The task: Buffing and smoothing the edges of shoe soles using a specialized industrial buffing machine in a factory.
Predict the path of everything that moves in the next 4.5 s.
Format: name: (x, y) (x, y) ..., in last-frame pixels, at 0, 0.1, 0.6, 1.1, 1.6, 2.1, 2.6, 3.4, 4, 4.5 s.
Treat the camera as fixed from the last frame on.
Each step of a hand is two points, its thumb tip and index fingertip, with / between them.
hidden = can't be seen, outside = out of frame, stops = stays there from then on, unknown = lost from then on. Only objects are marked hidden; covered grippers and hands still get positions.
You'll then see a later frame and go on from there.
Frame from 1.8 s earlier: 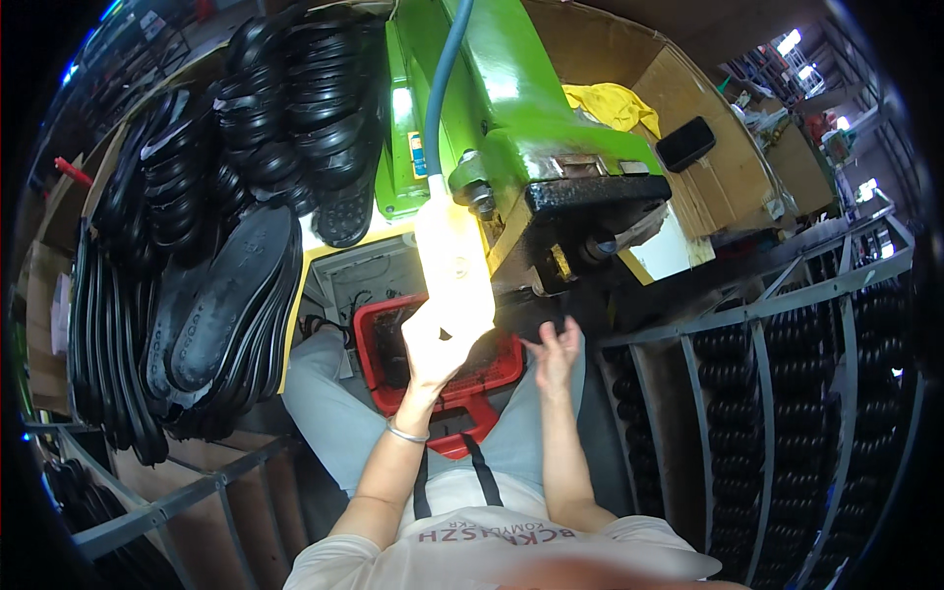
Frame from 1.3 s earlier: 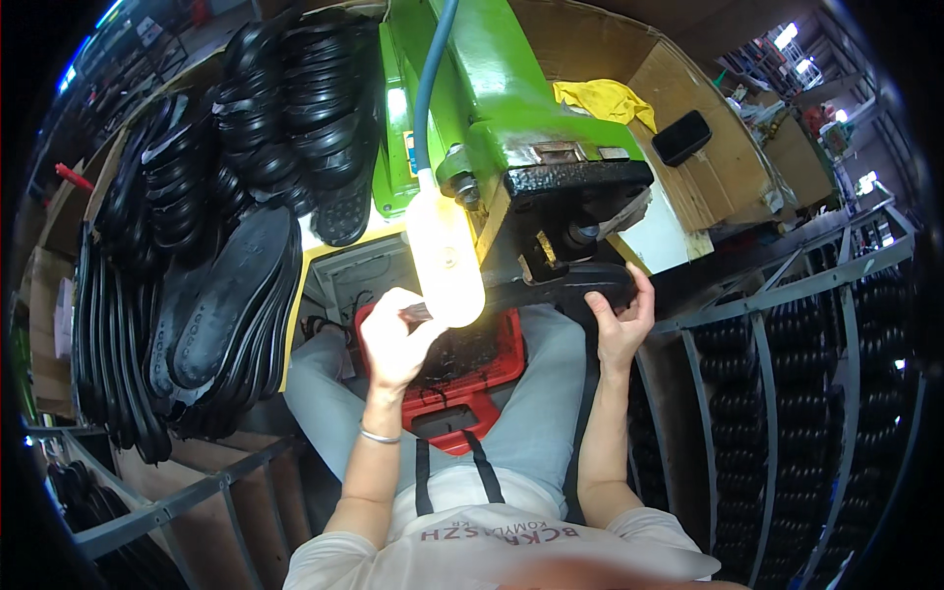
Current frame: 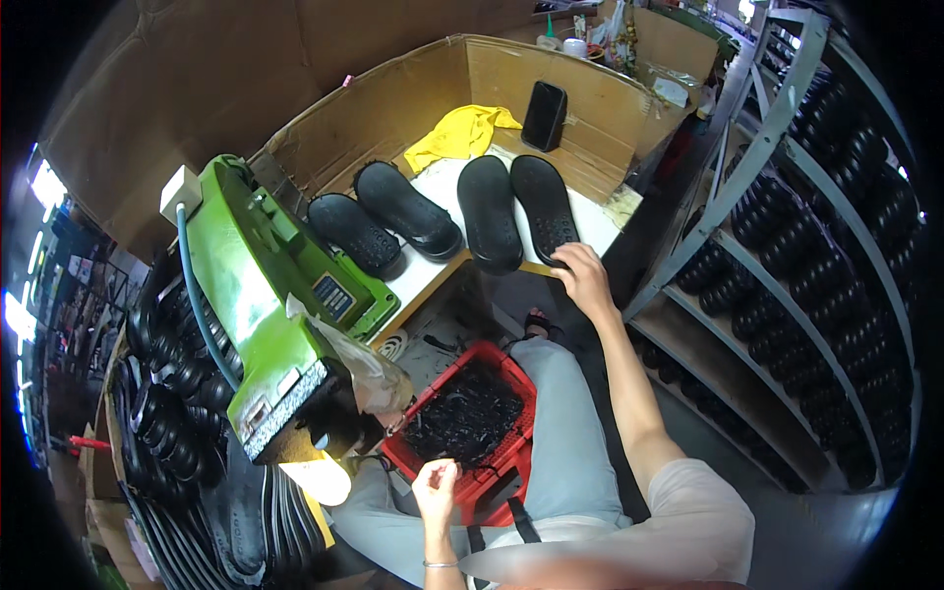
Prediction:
black rubber shoe sole: (544, 209) (546, 207) (537, 238) stops
black rubber shoe sole: (406, 206) (406, 206) (406, 206) (409, 209) (478, 461) (409, 430) (380, 454) (447, 404) (446, 397) (387, 455)
left hand: (455, 467)/(451, 462) (447, 471)/(444, 468) (453, 475)/(450, 472) (442, 475)/(441, 473) (491, 467)/(442, 448) (407, 451)/(376, 446) (388, 465)/(367, 467) (452, 417)/(419, 413) (422, 452)/(385, 441) (358, 502)/(335, 490)
right hand: (556, 273)/(557, 256) (545, 274)/(547, 255) (466, 254)/(457, 235) (443, 238)/(441, 230) (573, 445)/(556, 413) (468, 392)/(478, 341) (432, 427)/(437, 384) (495, 377)/(494, 363) (507, 343)/(536, 305) (435, 410)/(449, 366)

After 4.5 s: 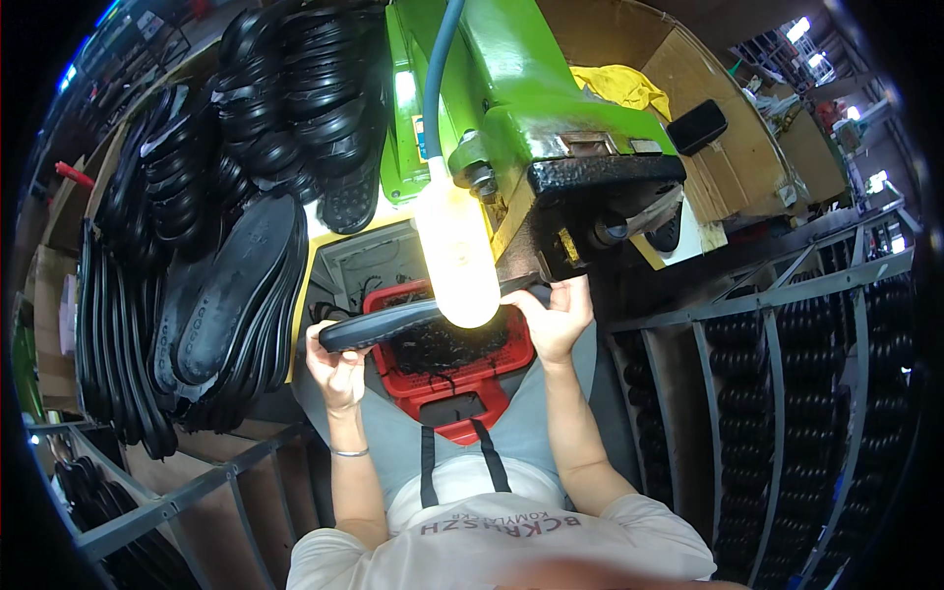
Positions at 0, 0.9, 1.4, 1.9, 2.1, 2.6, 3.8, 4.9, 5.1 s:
black rubber shoe sole: (431, 311) (487, 292) (435, 304) (441, 306) (450, 308) (491, 288) (432, 309) (480, 396) (479, 398)
left hand: (356, 349)/(333, 325) (484, 315)/(468, 298) (503, 317)/(483, 284) (483, 316)/(451, 293) (476, 315)/(446, 303) (485, 312)/(461, 291) (343, 342)/(335, 319) (407, 356)/(442, 289) (403, 357)/(441, 292)
right hand: (500, 293)/(546, 259) (487, 309)/(517, 266) (516, 292)/(546, 256) (502, 298)/(531, 264) (489, 305)/(522, 274) (500, 298)/(512, 270) (481, 312)/(543, 264) (533, 458)/(523, 455) (532, 459)/(522, 456)

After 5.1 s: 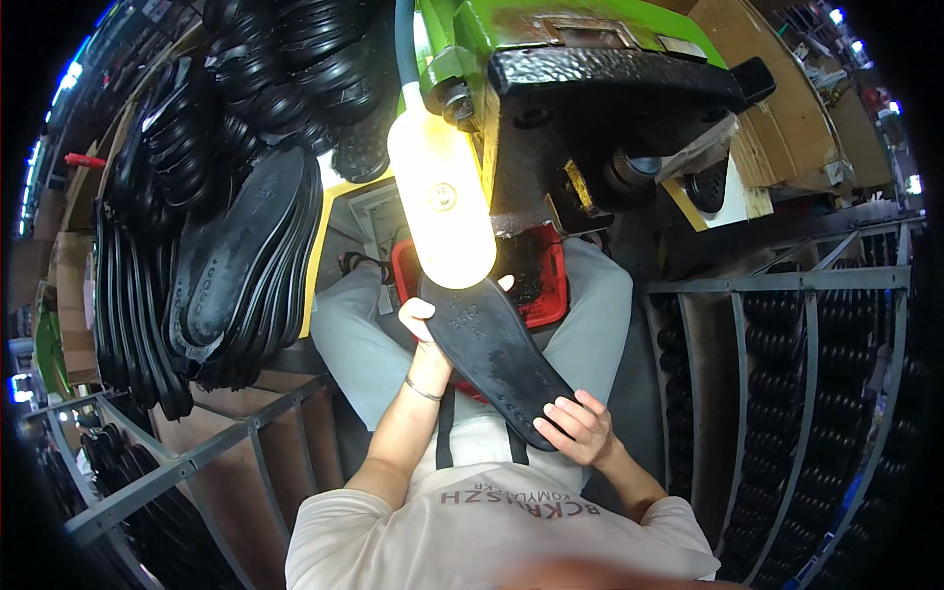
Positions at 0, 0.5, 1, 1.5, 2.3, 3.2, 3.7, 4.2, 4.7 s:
black rubber shoe sole: (497, 358) (500, 351) (511, 337) (500, 352) (497, 347) (501, 310) (459, 254) (461, 246) (446, 247)
left hand: (419, 311)/(462, 241) (431, 307)/(463, 238) (447, 293)/(471, 237) (430, 307)/(433, 258) (431, 301)/(435, 257) (496, 329)/(461, 274) (491, 285)/(460, 251) (520, 263)/(506, 237) (471, 263)/(444, 230)
right hand: (551, 427)/(540, 422) (559, 422)/(543, 415) (563, 415)/(551, 406) (548, 422)/(539, 417) (554, 415)/(538, 410) (546, 328)/(544, 309) (568, 260)/(587, 226) (594, 230)/(611, 204) (566, 235)/(590, 207)

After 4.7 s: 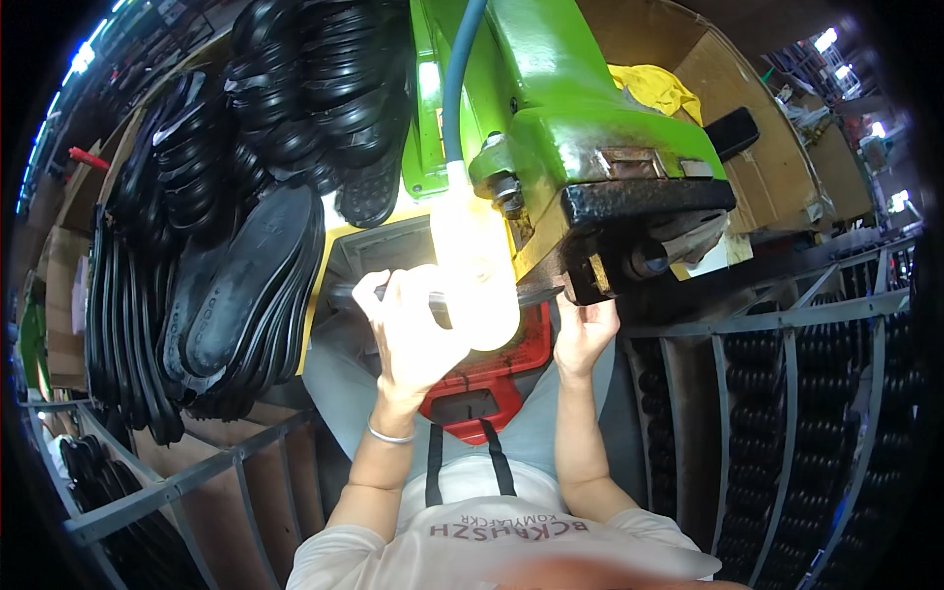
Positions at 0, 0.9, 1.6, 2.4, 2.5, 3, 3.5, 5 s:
left hand: (470, 314)/(448, 282) (441, 324)/(432, 316) (472, 313)/(466, 302) (464, 314)/(438, 300) (461, 314)/(433, 301) (476, 311)/(466, 295) (460, 328)/(434, 319) (457, 351)/(453, 342)
right hand: (559, 289)/(582, 263) (522, 316)/(553, 275) (546, 300)/(569, 269) (524, 301)/(552, 275) (523, 302)/(550, 277) (546, 300)/(571, 274) (517, 312)/(543, 282) (519, 336)/(548, 278)

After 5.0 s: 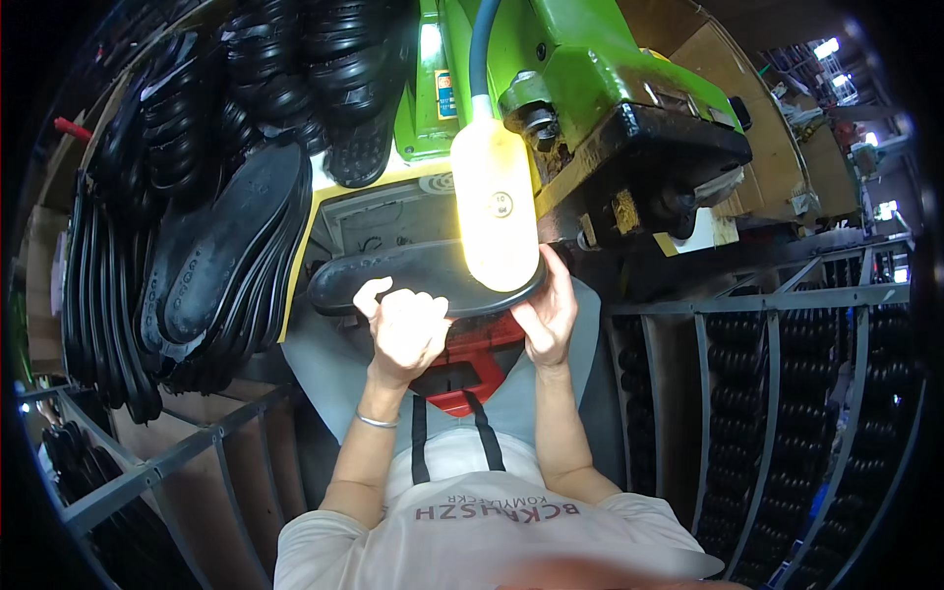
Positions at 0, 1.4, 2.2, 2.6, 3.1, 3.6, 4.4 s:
black rubber shoe sole: (429, 277) (430, 266) (434, 263) (438, 264) (427, 258) (427, 265) (426, 243)
left hand: (446, 315)/(443, 304) (496, 288)/(479, 265) (482, 273)/(464, 255) (448, 269)/(441, 255) (470, 308)/(453, 289) (482, 310)/(466, 287) (504, 269)/(483, 251)
right hand: (511, 300)/(541, 242) (519, 279)/(548, 249) (524, 262)/(545, 236) (502, 266)/(524, 248) (491, 299)/(531, 245) (509, 300)/(538, 251) (540, 259)/(548, 240)

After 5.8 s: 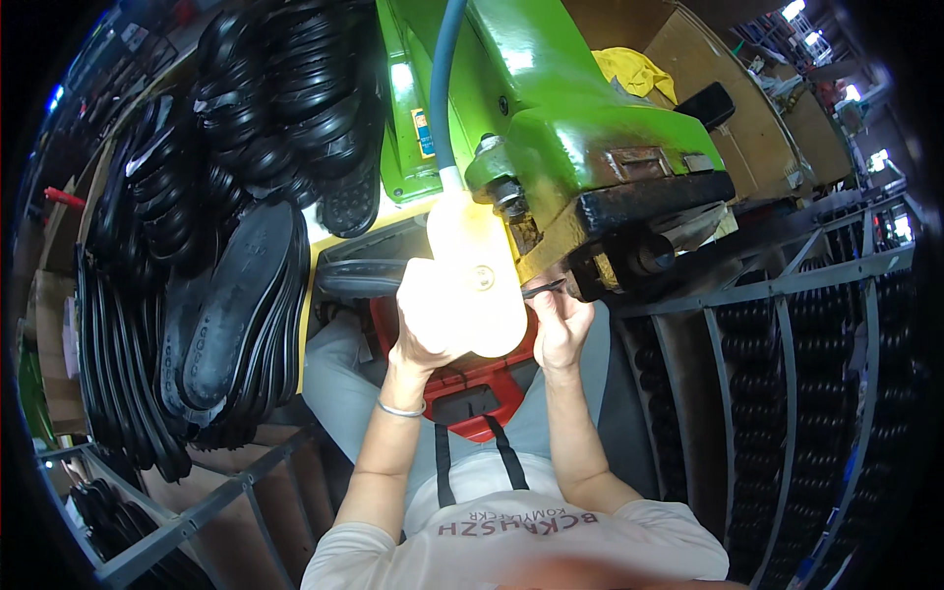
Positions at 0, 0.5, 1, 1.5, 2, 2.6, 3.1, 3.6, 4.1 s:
black rubber shoe sole: (440, 283) (429, 301) (433, 317) (450, 314) (447, 322) (444, 316) (447, 294) (440, 293) (440, 299)
left hand: (485, 304)/(475, 292) (470, 337)/(454, 330) (491, 361)/(471, 362) (442, 340)/(442, 326) (439, 345)/(449, 338) (470, 338)/(459, 322) (503, 312)/(483, 295) (482, 307)/(468, 297) (464, 306)/(465, 300)
right hand: (533, 289)/(550, 263) (498, 326)/(525, 276) (525, 353)/(542, 300) (543, 360)/(562, 313) (547, 358)/(557, 306) (536, 327)/(546, 300) (538, 294)/(556, 265) stops

